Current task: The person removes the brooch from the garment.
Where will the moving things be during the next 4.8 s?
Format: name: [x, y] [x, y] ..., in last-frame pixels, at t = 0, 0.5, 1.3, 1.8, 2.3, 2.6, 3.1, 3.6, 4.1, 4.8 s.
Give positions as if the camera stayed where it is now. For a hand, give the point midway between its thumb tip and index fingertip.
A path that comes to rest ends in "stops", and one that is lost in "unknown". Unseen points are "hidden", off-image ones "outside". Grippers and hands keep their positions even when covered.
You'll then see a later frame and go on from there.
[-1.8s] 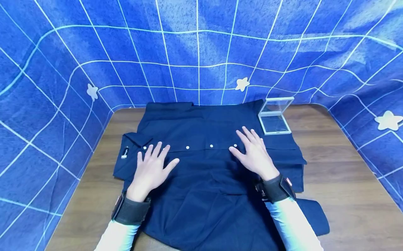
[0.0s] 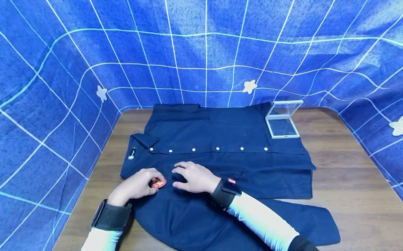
round red and gold brooch: [159, 183] [158, 183] [161, 180] [162, 179] [161, 178] stops
left hand: [156, 186] [155, 186] [160, 181] [159, 180] [153, 180] [154, 180] stops
right hand: [169, 179] [164, 181] [161, 180] [162, 182] [161, 179] [161, 179] [158, 180] [157, 179] [158, 178] [162, 179]

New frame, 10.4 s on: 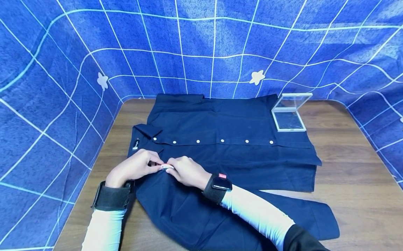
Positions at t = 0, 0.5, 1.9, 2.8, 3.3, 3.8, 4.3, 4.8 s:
round red and gold brooch: [167, 166] [167, 167] [170, 166] [196, 158] [217, 149] [225, 145] [225, 141] [224, 141]
left hand: [160, 168] [159, 168] [160, 166] [177, 160] [195, 152] [206, 143] [209, 142] [210, 144]
right hand: [163, 170] [162, 170] [167, 167] [193, 159] [214, 150] [223, 145] stops

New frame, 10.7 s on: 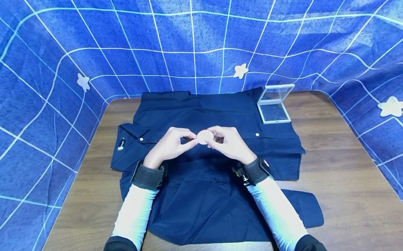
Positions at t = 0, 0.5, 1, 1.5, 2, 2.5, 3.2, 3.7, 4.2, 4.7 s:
round red and gold brooch: [205, 137] [205, 137] [209, 132] [209, 132] [208, 134] [203, 132] [199, 128] [205, 134] [207, 136] [209, 135]
left hand: [194, 142] [194, 141] [193, 132] [196, 132] [199, 132] [193, 128] [189, 125] [197, 130] stops
right hand: [199, 137] [201, 136] [206, 133] [207, 133] [206, 134] [205, 133] [207, 129] [205, 131] [205, 133] [208, 132]

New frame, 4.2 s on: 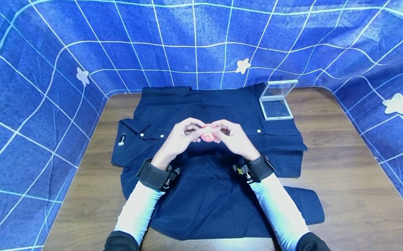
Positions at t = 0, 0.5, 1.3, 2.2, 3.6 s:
round red and gold brooch: [208, 132] [210, 132] [255, 111] [276, 107] [275, 109]
left hand: [199, 129] [198, 128] [223, 129] [266, 129] [254, 125]
right hand: [206, 129] [210, 128] [254, 109] [275, 105] [276, 108]

